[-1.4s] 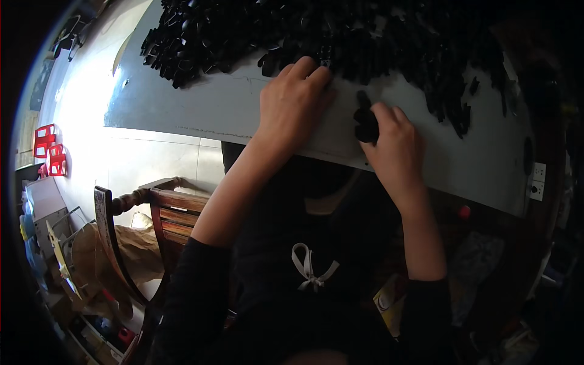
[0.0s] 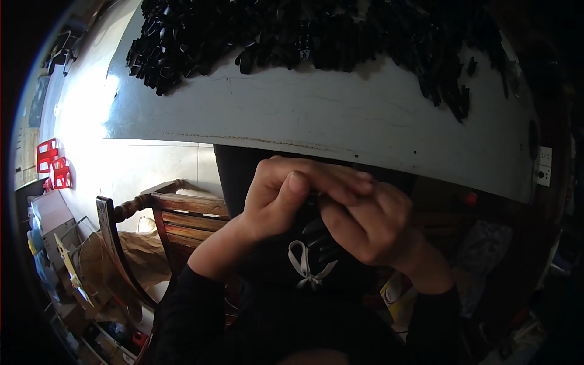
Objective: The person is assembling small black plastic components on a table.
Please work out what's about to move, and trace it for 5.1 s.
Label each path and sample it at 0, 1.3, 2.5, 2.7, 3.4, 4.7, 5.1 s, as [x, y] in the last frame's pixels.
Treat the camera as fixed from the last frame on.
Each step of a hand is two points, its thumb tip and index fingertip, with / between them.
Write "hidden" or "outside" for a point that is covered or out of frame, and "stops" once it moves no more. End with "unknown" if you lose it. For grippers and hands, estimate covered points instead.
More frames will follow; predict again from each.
bunch of black plastic clips: hidden hidden hidden hidden hidden [404, 125] [403, 190]
long black perforated clip: hidden hidden hidden hidden hidden [383, 102] [367, 154]
small black plastic cap: hidden hidden [325, 80] [325, 80] [325, 80] [335, 104] [343, 145]
left hand: [301, 175]/[350, 199] [289, 79]/[285, 74] [309, 159]/[306, 150] [312, 169]/[308, 160] [334, 169]/[356, 182] [326, 110]/[332, 104] [328, 156]/[329, 148]
right hand: [333, 204]/[330, 198] [359, 54]/[346, 47] [344, 160]/[351, 139] [344, 173]/[349, 151] [318, 192]/[319, 178] [387, 120]/[391, 110] [374, 168]/[377, 144]

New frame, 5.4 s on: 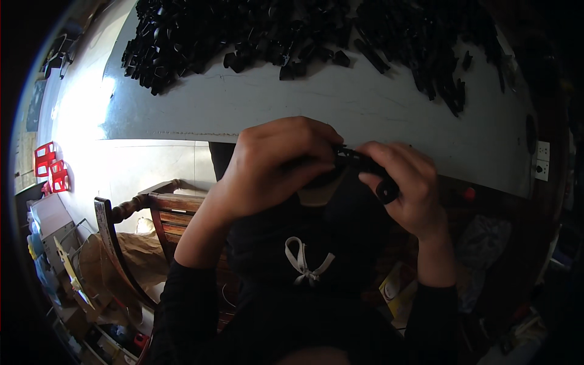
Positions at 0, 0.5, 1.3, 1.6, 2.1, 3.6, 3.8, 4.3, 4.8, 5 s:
bunch of black plastic clips: [388, 190] [394, 179] [403, 162] [399, 177] hidden [366, 183] [360, 191] [327, 224] [401, 109] [407, 91]
long black perforated clip: hidden hidden [368, 131] [363, 149] hidden hidden hidden hidden hidden hidden
small black plastic cap: [341, 58] [341, 58] [344, 122] hidden hidden hidden hidden hidden hidden hidden
small black plastic cap: hidden hidden hidden hidden hidden [305, 69] [305, 69] [305, 69] [311, 85] [313, 90]
left hand: [336, 168]/[333, 158] [352, 121]/[354, 115] [333, 134]/[332, 125] [330, 154]/[332, 148] [357, 212]/[366, 223] [320, 157]/[321, 149] [319, 162]/[317, 155] [325, 178]/[353, 182] [312, 88]/[323, 77] [297, 82]/[315, 71]
right hand: [357, 176]/[358, 149] [342, 153]/[343, 133] [378, 146]/[383, 126] [382, 159]/[382, 141] [332, 218]/[327, 211] [358, 163]/[367, 142] [355, 162]/[365, 143] [334, 197]/[337, 180] [410, 115]/[398, 94] [429, 85]/[409, 69]

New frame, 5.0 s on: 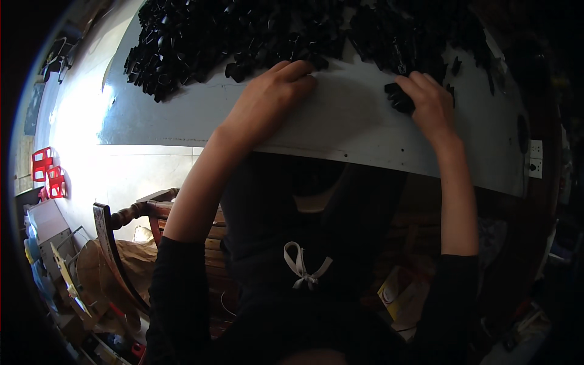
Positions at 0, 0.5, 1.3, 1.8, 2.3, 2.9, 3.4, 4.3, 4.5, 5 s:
bunch of black plastic clips: [399, 98] [391, 131] [374, 204] [323, 241] [405, 97] [364, 92] [389, 122] [359, 192] [359, 194] [334, 217]
long black perforated clip: hidden hidden hidden hidden hidden hidden [366, 105] [325, 153] [325, 154] hidden
small black plastic cap: [310, 99] [314, 110] [329, 155] hidden hidden hidden hidden hidden hidden hidden
left hand: [294, 91]/[311, 80] [310, 115]/[319, 99] [318, 168]/[318, 160] [323, 176]/[359, 184] [238, 84]/[255, 66] [235, 88]/[249, 81] [230, 95]/[247, 85] [295, 164]/[298, 137] [297, 164]/[299, 136] [286, 168]/[327, 152]
right hand: [419, 91]/[400, 77] [388, 122]/[374, 102] [357, 176]/[362, 151] [325, 201]/[326, 194] [400, 100]/[399, 78] [385, 80]/[367, 71] [370, 123]/[375, 107] [344, 173]/[345, 148] [352, 175]/[349, 150] [327, 197]/[326, 178]

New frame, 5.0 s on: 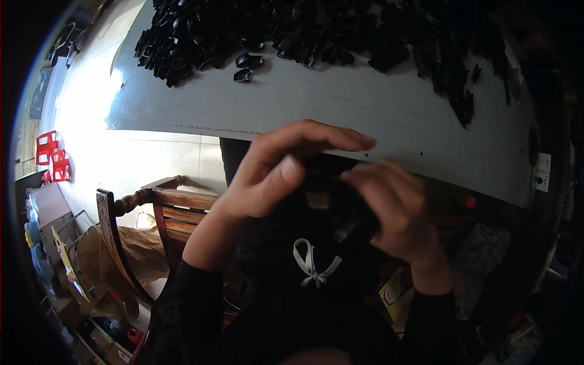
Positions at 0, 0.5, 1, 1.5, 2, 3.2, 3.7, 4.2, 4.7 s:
bunch of black plastic clips: [354, 219] [321, 206] hidden hidden hidden hidden hidden hidden hidden
bunch of black plastic clips: hidden hidden hidden hidden hidden hidden [390, 157] [385, 183] [359, 211]
long black perforated clip: hidden hidden hidden [399, 100] [369, 171] hidden hidden hidden hidden
long black perforated clip: hidden hidden hidden [392, 82] [392, 82] [394, 87] [368, 134] [367, 160] hidden
small black plastic cap: [243, 76] [243, 76] [244, 85] [314, 138] [348, 164] hidden hidden hidden hidden
left hand: [317, 167]/[356, 152] [304, 170]/[312, 148] [251, 89]/[250, 78] [314, 143]/[320, 127] [331, 175]/[344, 138] [255, 66]/[253, 49] [318, 100]/[331, 106] [347, 173]/[355, 138] [353, 189]/[387, 147]
right hand: [348, 197]/[349, 178] [315, 221]/[319, 178] [396, 69]/[395, 54] [396, 109]/[400, 99] [359, 181]/[372, 159] [389, 93]/[400, 93] [367, 151]/[371, 133] [377, 180]/[381, 150] [364, 204]/[359, 178]

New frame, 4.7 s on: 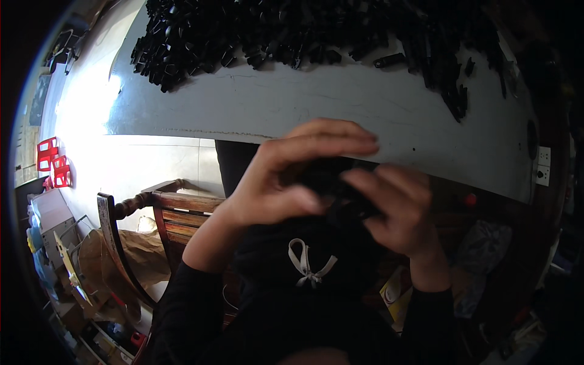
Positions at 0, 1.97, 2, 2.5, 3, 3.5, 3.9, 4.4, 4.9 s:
bunch of black plastic clips: [348, 208] [323, 232] [319, 232] [411, 82] [411, 95] [378, 189] [383, 206] [386, 212] [345, 250]
long black perforated clip: hidden hidden hidden hidden [403, 70] [348, 141] [347, 158] [349, 163] hidden
small black plastic cap: hidden hidden hidden [227, 61] [271, 82] [324, 133] hidden hidden hidden
left hand: [331, 183]/[370, 141] [326, 154]/[350, 159] [320, 151]/[357, 165] [235, 64]/[230, 55] [270, 96]/[267, 86] [313, 149]/[311, 141] [320, 165]/[313, 158] [318, 170]/[312, 168] [308, 183]/[352, 200]
right hand: [354, 201]/[346, 175] [328, 180]/[324, 169] [322, 183]/[318, 173] [411, 82]/[413, 72] [410, 91]/[417, 81] [370, 151]/[370, 127] [367, 168]/[365, 146] [368, 179]/[368, 153] [339, 210]/[330, 197]

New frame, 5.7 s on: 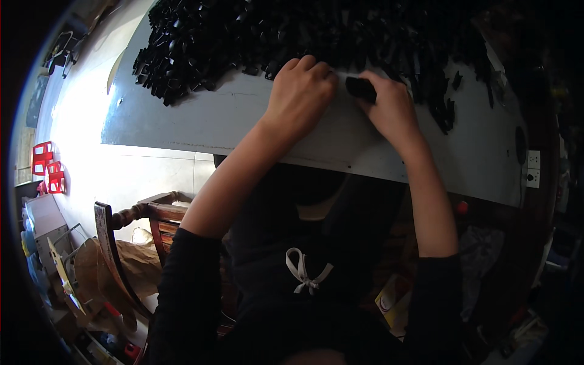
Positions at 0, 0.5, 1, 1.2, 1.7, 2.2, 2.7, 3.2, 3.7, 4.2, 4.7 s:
bunch of black plastic clips: [360, 89] [379, 161] [383, 196] [383, 199] [353, 229] [318, 214] hidden hidden hidden hidden hidden
long black perforated clip: hidden [367, 134] [364, 159] [363, 164] hidden hidden hidden hidden hidden hidden hidden
long black perforated clip: hidden hidden hidden hidden hidden hidden [388, 76] [337, 161] [318, 128] [302, 103] hidden
left hand: [318, 87]/[324, 83] [331, 128]/[331, 122] [337, 163]/[342, 157] [339, 169]/[343, 164] [345, 169]/[365, 176] [298, 132]/[301, 126] [258, 93]/[249, 90] [307, 168]/[307, 160] [310, 185]/[340, 198] [281, 94]/[280, 89] [281, 91]/[278, 85]
right hand: [362, 99]/[359, 79] [378, 158]/[379, 136] [379, 179]/[382, 156] [375, 182]/[381, 158] [355, 205]/[351, 189] [319, 218]/[318, 191] [390, 82]/[394, 75] [341, 170]/[347, 148] [309, 216]/[308, 201] [317, 120]/[308, 105] [336, 75]/[332, 64]

